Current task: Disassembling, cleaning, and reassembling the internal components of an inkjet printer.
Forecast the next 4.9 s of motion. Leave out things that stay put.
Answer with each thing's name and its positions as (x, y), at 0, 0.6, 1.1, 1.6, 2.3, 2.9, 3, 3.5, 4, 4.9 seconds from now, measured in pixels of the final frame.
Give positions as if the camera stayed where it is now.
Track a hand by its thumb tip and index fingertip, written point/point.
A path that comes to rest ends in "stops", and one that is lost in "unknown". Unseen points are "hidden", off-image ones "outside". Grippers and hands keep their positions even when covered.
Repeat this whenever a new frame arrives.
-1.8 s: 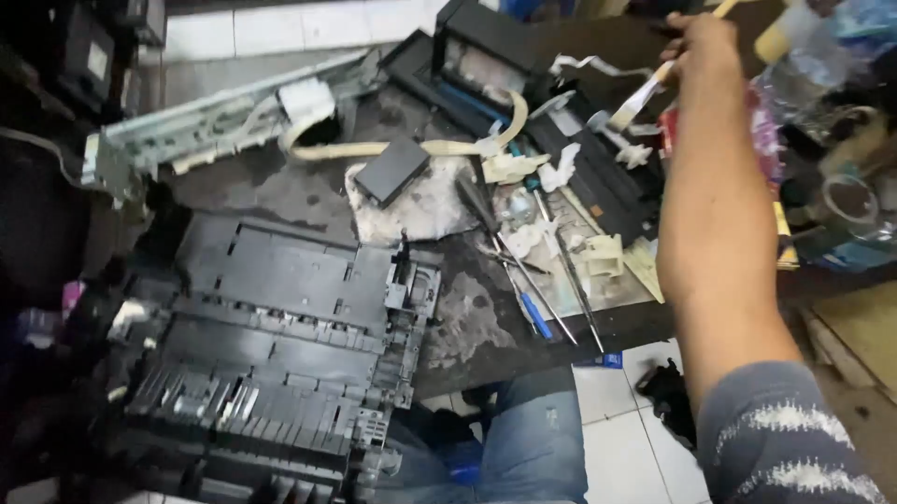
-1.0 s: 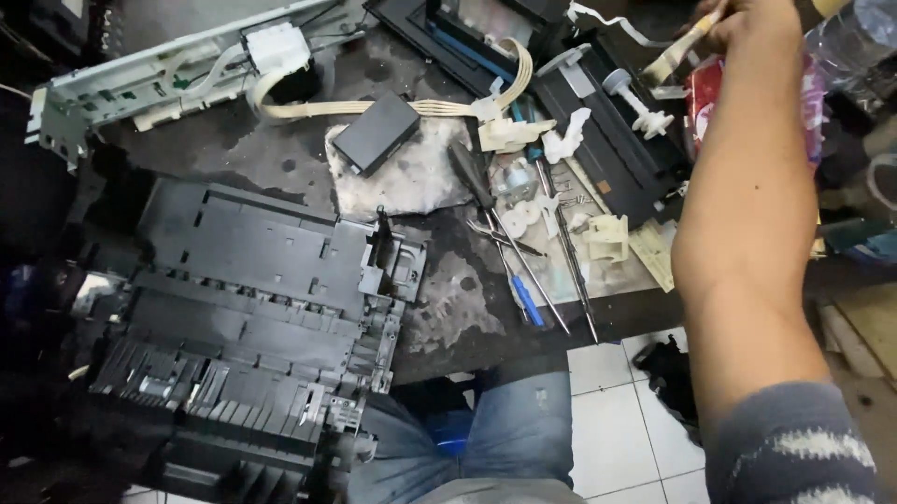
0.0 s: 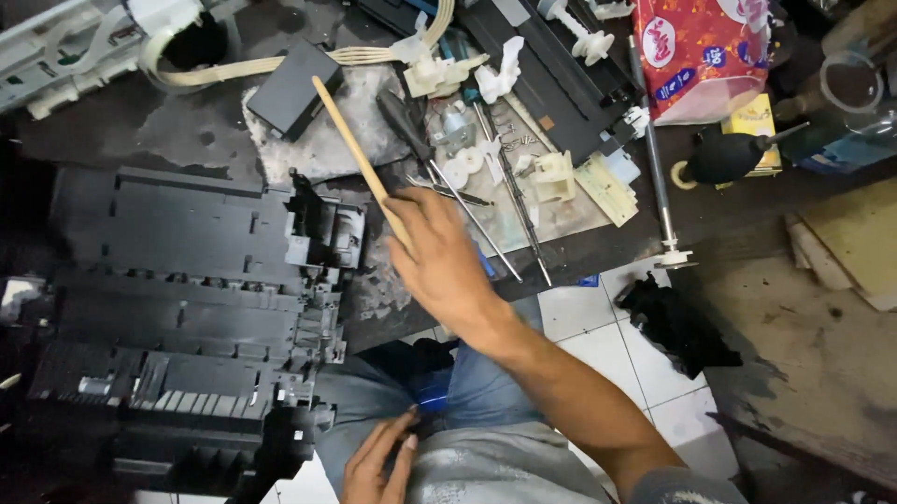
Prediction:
wooden-handled paintbrush: (388, 210) (394, 182) stops
cream plastic bracket: (552, 178) (560, 168) (567, 196) (566, 192) (575, 190) (583, 189) stops
left hand: (413, 447)/(415, 421) (487, 234)/(486, 213) (472, 183)/(484, 164) (472, 154)/(472, 126) (466, 133)/(464, 139) (465, 151)/(462, 155) (466, 161)/(462, 162) (457, 158)/(466, 155) (452, 202)/(456, 189) (496, 268)/(498, 256)
right hand: (395, 241)/(392, 201) (577, 177)/(586, 163) (586, 193)/(597, 170) (584, 202)/(600, 159) (506, 158)/(502, 153) (485, 156)/(489, 155) (486, 158)/(488, 157) (493, 160)/(496, 160) (491, 164)/(486, 161) (510, 275)/(510, 262)

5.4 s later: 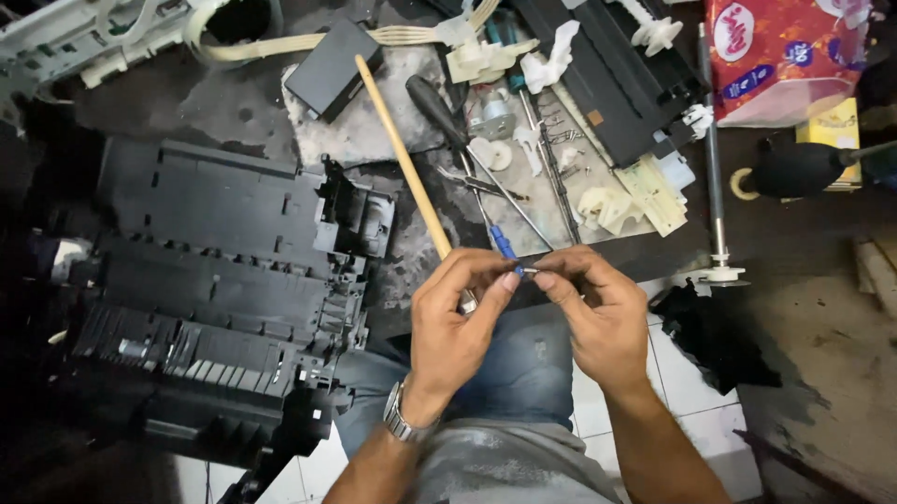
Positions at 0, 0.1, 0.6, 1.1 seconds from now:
small metal spring: (528, 272) (526, 272) (520, 282) (524, 325)
left hand: (513, 276)/(514, 266) (511, 274)/(513, 267) (505, 281)/(510, 280) (469, 479)/(470, 472)
right hand: (542, 273)/(537, 269) (539, 276)/(535, 272) (535, 284)/(535, 281) (536, 335)/(537, 334)

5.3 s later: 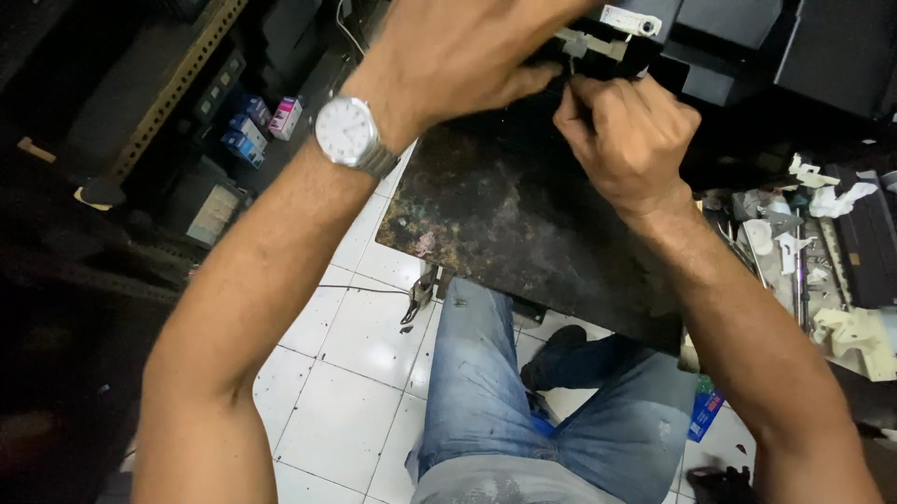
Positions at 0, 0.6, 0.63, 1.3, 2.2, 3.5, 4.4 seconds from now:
right hand: (576, 81)/(582, 89) (576, 84)/(581, 92) (576, 84)/(581, 91) (587, 81)/(596, 74) (592, 80)/(596, 70) (582, 88)/(586, 71) (583, 69)/(589, 68)

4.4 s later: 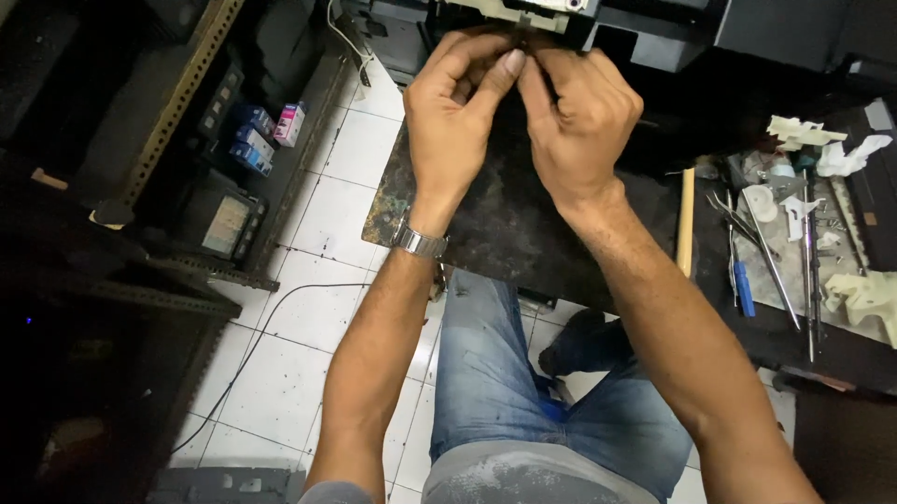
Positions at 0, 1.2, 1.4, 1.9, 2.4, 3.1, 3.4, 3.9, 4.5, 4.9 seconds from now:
left hand: (518, 65)/(515, 50) (520, 47)/(513, 36) (525, 43)/(517, 36) (514, 49)/(512, 40) (503, 47)/(511, 22) (502, 42)/(505, 20) (507, 40)/(497, 26) (503, 36)/(497, 17) (510, 64)/(502, 53) (502, 76)/(502, 57)

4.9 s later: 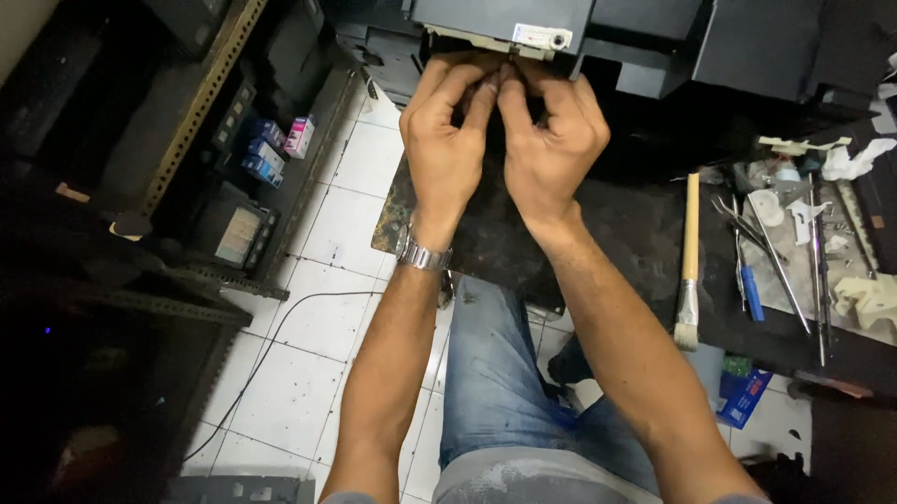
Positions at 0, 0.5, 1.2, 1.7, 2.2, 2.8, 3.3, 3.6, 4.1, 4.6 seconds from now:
black plastic printer chassis: (641, 77) (641, 77) (641, 77) (641, 77) (641, 77) (641, 77) (641, 77) (622, 71) (639, 78) (642, 93)
left hand: (492, 91)/(492, 74) (486, 92)/(484, 74) (497, 92)/(490, 70) (499, 93)/(493, 80) (508, 74)/(505, 66) (498, 80)/(499, 62) (483, 78)/(478, 70) (509, 61)/(484, 26) (546, 34)/(461, 58) (546, 54)/(473, 37)
right hand: (510, 84)/(518, 76) (509, 82)/(518, 72) (505, 113)/(498, 87) (524, 65)/(524, 19) (534, 49)/(528, 29) (529, 53)/(524, 38) (547, 42)/(532, 15) outside outside/(886, 90) (687, 278)/(716, 291)

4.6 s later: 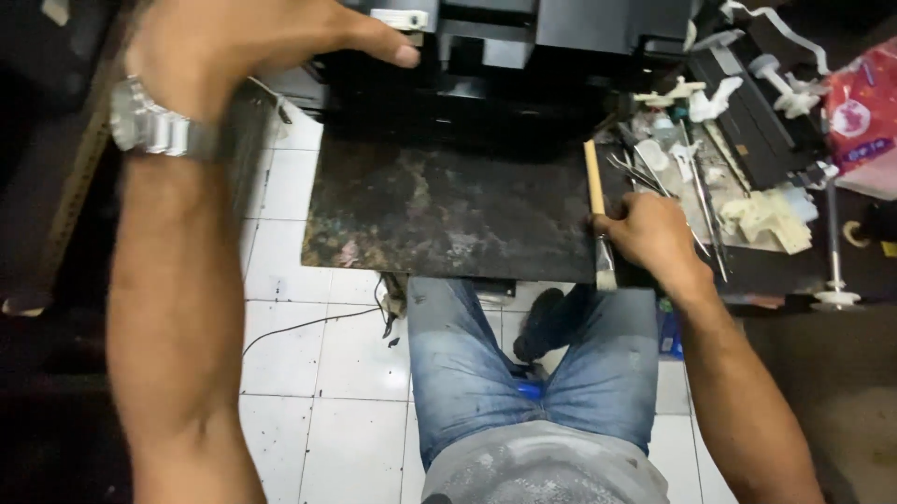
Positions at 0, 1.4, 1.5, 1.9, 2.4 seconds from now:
wooden-handled paintbrush: (598, 214) (517, 333) (528, 330) (520, 329) (630, 292)
black plastic printer chassis: (505, 59) (495, 73) (487, 71) (496, 69) (505, 74)
left hand: (408, 38)/(336, 33) (414, 109)/(389, 4) (413, 116)/(391, 4) (407, 118)/(398, 7) (406, 122)/(396, 12)
right hand: (600, 221)/(627, 227) (482, 241)/(472, 219) (501, 229)/(493, 210) (480, 221)/(466, 201) (523, 203)/(513, 195)

